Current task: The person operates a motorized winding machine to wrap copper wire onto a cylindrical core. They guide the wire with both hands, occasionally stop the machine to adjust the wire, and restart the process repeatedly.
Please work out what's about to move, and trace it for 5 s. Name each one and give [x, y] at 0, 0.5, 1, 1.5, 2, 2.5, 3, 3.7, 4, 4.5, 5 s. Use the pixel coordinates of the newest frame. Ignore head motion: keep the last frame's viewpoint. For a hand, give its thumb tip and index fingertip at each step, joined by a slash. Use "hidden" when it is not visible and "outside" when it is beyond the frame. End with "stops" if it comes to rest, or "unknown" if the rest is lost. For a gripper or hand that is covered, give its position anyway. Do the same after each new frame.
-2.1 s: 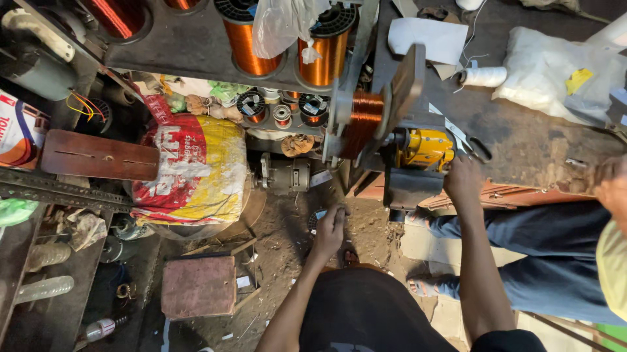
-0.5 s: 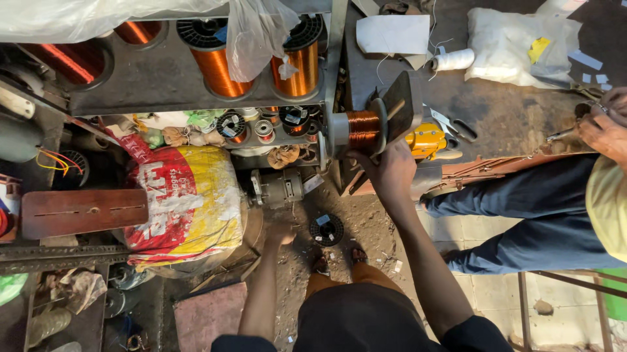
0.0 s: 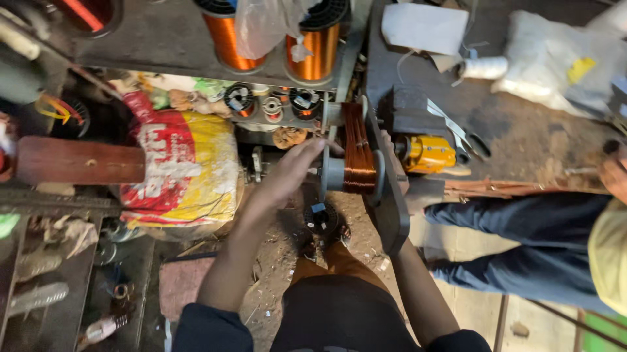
winding former with copper coil: [359, 149] [335, 144] [339, 139] [344, 134] [345, 138] [346, 135] [336, 137] [320, 133] [314, 131] [318, 128] [325, 129]
piece of white string: hidden hidden hidden hidden hidden hidden hidden [414, 89] [390, 114] [337, 169] [325, 155]
left hand: [321, 137]/[342, 149] [309, 175]/[321, 175] [326, 177]/[329, 173] [330, 177]/[331, 168] [337, 174]/[334, 167] [335, 174]/[329, 169] [325, 188]/[324, 178] [315, 179]/[310, 171] [318, 182]/[312, 171] [319, 178]/[313, 170] [321, 177]/[313, 171]
right hand: [374, 168]/[388, 137] [329, 232]/[329, 215] [330, 267]/[321, 258] [328, 257]/[322, 244] [350, 263]/[344, 241] [436, 82]/[431, 76] [390, 78]/[390, 75] [442, 84]/[437, 68] [391, 121]/[378, 110] [359, 164]/[339, 158] [334, 153]/[324, 140]

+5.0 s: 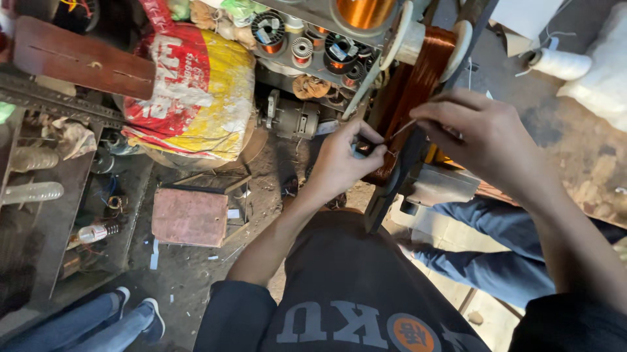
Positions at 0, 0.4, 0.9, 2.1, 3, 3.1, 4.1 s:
piece of white string: [404, 129] [409, 125] [408, 129] [399, 140] [406, 146] [407, 146] [392, 146]
left hand: [384, 152]/[377, 142] [376, 134]/[382, 116] [376, 138]/[371, 131] [383, 143]/[384, 132] [396, 148]/[401, 139] [395, 158]/[399, 143] [386, 154]/[381, 139]
right hand: [423, 131]/[416, 113] [423, 137]/[420, 118] [432, 139]/[436, 124] [407, 156]/[408, 139] [410, 178]/[406, 152] [410, 173]/[409, 154] [420, 177]/[404, 145]

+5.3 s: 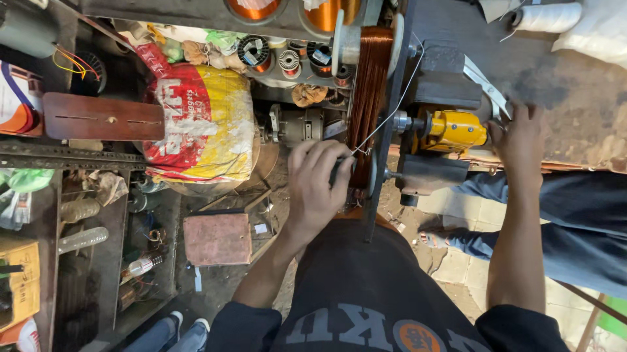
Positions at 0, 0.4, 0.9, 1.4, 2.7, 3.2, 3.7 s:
black-handled scissors: [498, 99] [505, 105] [589, 136] [384, 259] [475, 264] [525, 96] [499, 97]
piece of white string: [386, 119] [393, 119] [390, 122] [388, 130] [411, 106] [500, 122] [518, 131]
left hand: [349, 161]/[344, 154] [350, 160]/[343, 155] [349, 163]/[342, 157] [344, 166]/[339, 161] [421, 172]/[423, 162] [514, 166]/[513, 152] [372, 215]/[368, 210]
right hand: [489, 133]/[506, 116] [503, 133]/[515, 120] [568, 174]/[586, 161] [414, 322]/[377, 302] [459, 332]/[464, 258] [526, 128]/[538, 107] [526, 148]/[524, 143]

